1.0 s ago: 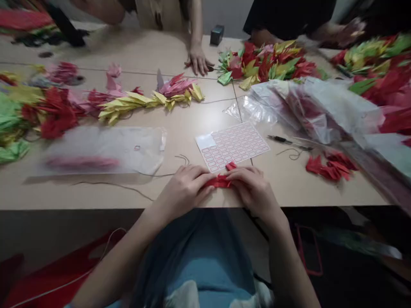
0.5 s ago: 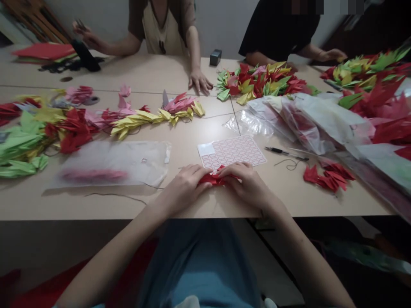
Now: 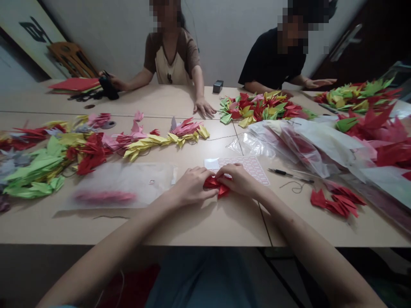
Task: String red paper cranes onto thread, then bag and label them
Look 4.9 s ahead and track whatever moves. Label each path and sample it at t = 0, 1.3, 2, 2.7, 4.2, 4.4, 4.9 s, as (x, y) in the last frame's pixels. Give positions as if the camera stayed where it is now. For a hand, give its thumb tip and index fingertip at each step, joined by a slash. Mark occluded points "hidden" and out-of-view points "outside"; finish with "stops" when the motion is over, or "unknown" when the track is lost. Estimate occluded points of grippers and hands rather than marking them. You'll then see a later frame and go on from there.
left hand: (216, 189)/(216, 178) (214, 179)/(213, 176) (213, 178)/(212, 174) (214, 178)/(212, 174) (214, 181)/(213, 177) (219, 186)/(217, 175) (215, 182)/(217, 178)
right hand: (219, 177)/(216, 180) (234, 173)/(229, 176) (232, 174)/(230, 177) (233, 171)/(230, 172) (223, 188)/(219, 180) (223, 186)/(218, 181) (233, 183)/(227, 182)

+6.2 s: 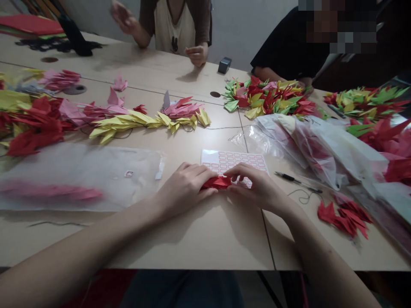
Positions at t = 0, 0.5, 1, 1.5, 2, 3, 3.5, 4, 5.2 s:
string of red paper cranes on thread: (216, 182) (216, 185) (218, 187) (195, 189) (198, 194) (237, 220) (241, 224) (236, 222) (228, 214)
left hand: (216, 188)/(217, 179) (216, 189)/(217, 182) (224, 196)/(221, 182) (160, 207)/(159, 190) (158, 204)/(160, 202) (177, 230)/(178, 234) (130, 247)/(133, 248) outside (214, 222)/(212, 208)
right hand: (231, 185)/(225, 180) (227, 188)/(223, 183) (225, 189)/(220, 184) (205, 199)/(200, 178) (186, 196)/(183, 193) (229, 217)/(228, 211) (232, 219)/(229, 213) (225, 218)/(222, 214) (246, 223)/(242, 205)

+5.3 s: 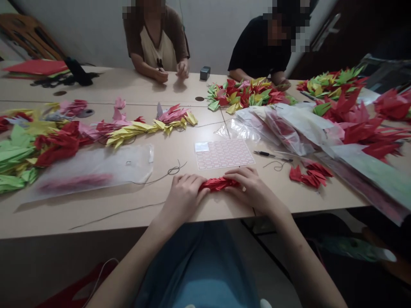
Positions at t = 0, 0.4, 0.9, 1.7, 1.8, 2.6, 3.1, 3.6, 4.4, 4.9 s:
string of red paper cranes on thread: (218, 184) (218, 188) (220, 189) (223, 189) (224, 188) stops
left hand: (207, 188)/(206, 184) (208, 191)/(210, 185) (211, 194)/(214, 184) (216, 196)/(215, 185) (221, 201)/(217, 181) (231, 191)/(228, 188) (231, 196)/(233, 182) (235, 193)/(233, 189) (238, 194)/(238, 188) (223, 194)/(224, 175)
right hand: (227, 187)/(224, 179) (224, 191)/(228, 188) (225, 195)/(222, 185) (229, 205)/(228, 175) (238, 203)/(236, 173) (240, 193)/(238, 186) (236, 195)/(235, 183) (249, 195)/(244, 187) (245, 193)/(238, 185) (241, 195)/(237, 186)

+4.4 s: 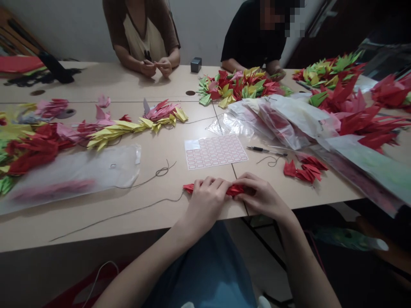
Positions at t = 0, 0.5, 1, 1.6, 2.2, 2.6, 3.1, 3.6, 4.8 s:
string of red paper cranes on thread: (218, 189) (216, 189) (206, 191) (202, 191) (202, 193) (205, 194) (206, 196) (209, 195) (222, 190)
left hand: (229, 194)/(230, 188) (211, 196)/(212, 176) (194, 195)/(197, 186) (196, 194)/(199, 188) (176, 200)/(177, 197) (175, 199)/(177, 199) (147, 213)/(150, 220) (110, 226)/(118, 231) (216, 195)/(218, 187)
right hand: (237, 192)/(229, 185) (233, 195)/(228, 185) (218, 200)/(209, 185) (208, 197)/(200, 184) (209, 198)/(195, 180) (191, 206)/(179, 192) (189, 203)/(176, 200) (194, 201)/(183, 198) (231, 193)/(224, 180)

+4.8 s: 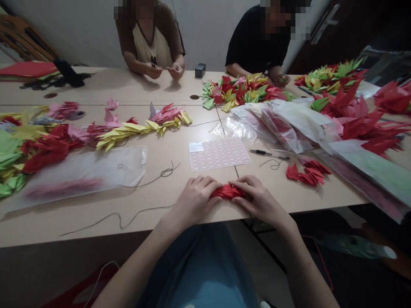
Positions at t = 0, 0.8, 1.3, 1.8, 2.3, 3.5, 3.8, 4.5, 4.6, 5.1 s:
string of red paper cranes on thread: (225, 192) (227, 194) (227, 193) (226, 193) (225, 193) (215, 194) (215, 195) (210, 192) (210, 193) (212, 194)
left hand: (220, 196)/(222, 188) (222, 197)/(224, 187) (225, 198)/(225, 189) (225, 198)/(226, 190) (226, 197)/(225, 190) (223, 218)/(219, 189) (225, 218)/(218, 190) (183, 205)/(183, 184) (180, 204)/(180, 189) (182, 209)/(183, 205)
right hand: (235, 195)/(228, 182) (234, 196)/(231, 192) (235, 196)/(234, 182) (242, 194)/(236, 194) (239, 202)/(232, 195) (219, 219)/(223, 191) (220, 219)/(220, 191) (216, 221)/(221, 187) (219, 216)/(225, 182) (202, 200)/(195, 195)

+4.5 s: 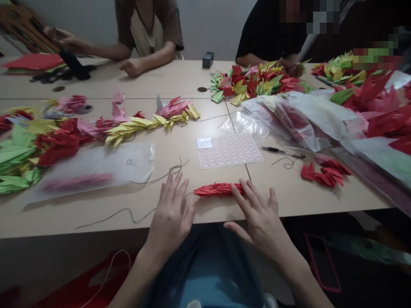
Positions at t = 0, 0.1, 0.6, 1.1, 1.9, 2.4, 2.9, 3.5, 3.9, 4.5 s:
string of red paper cranes on thread: (220, 190) (221, 192) (222, 193) (221, 193) (207, 185) (210, 189) (211, 194) (212, 193) (215, 194) (218, 194)
left hand: (192, 203)/(192, 182) (189, 201)/(188, 186) (191, 207)/(192, 202) (180, 203)/(187, 206) (153, 197)/(155, 198) (186, 195)/(187, 192) (189, 202)/(187, 187) (185, 201)/(188, 196) (190, 202)/(195, 194) (196, 197)/(196, 194)
right hand: (226, 220)/(232, 185) (230, 215)/(237, 181) (211, 199)/(204, 193) (202, 200)/(195, 193) (238, 192)/(229, 173) (232, 192)/(229, 187) (237, 199)/(236, 192) (238, 200)/(234, 192) (237, 200)/(234, 191) (234, 204)/(232, 181)

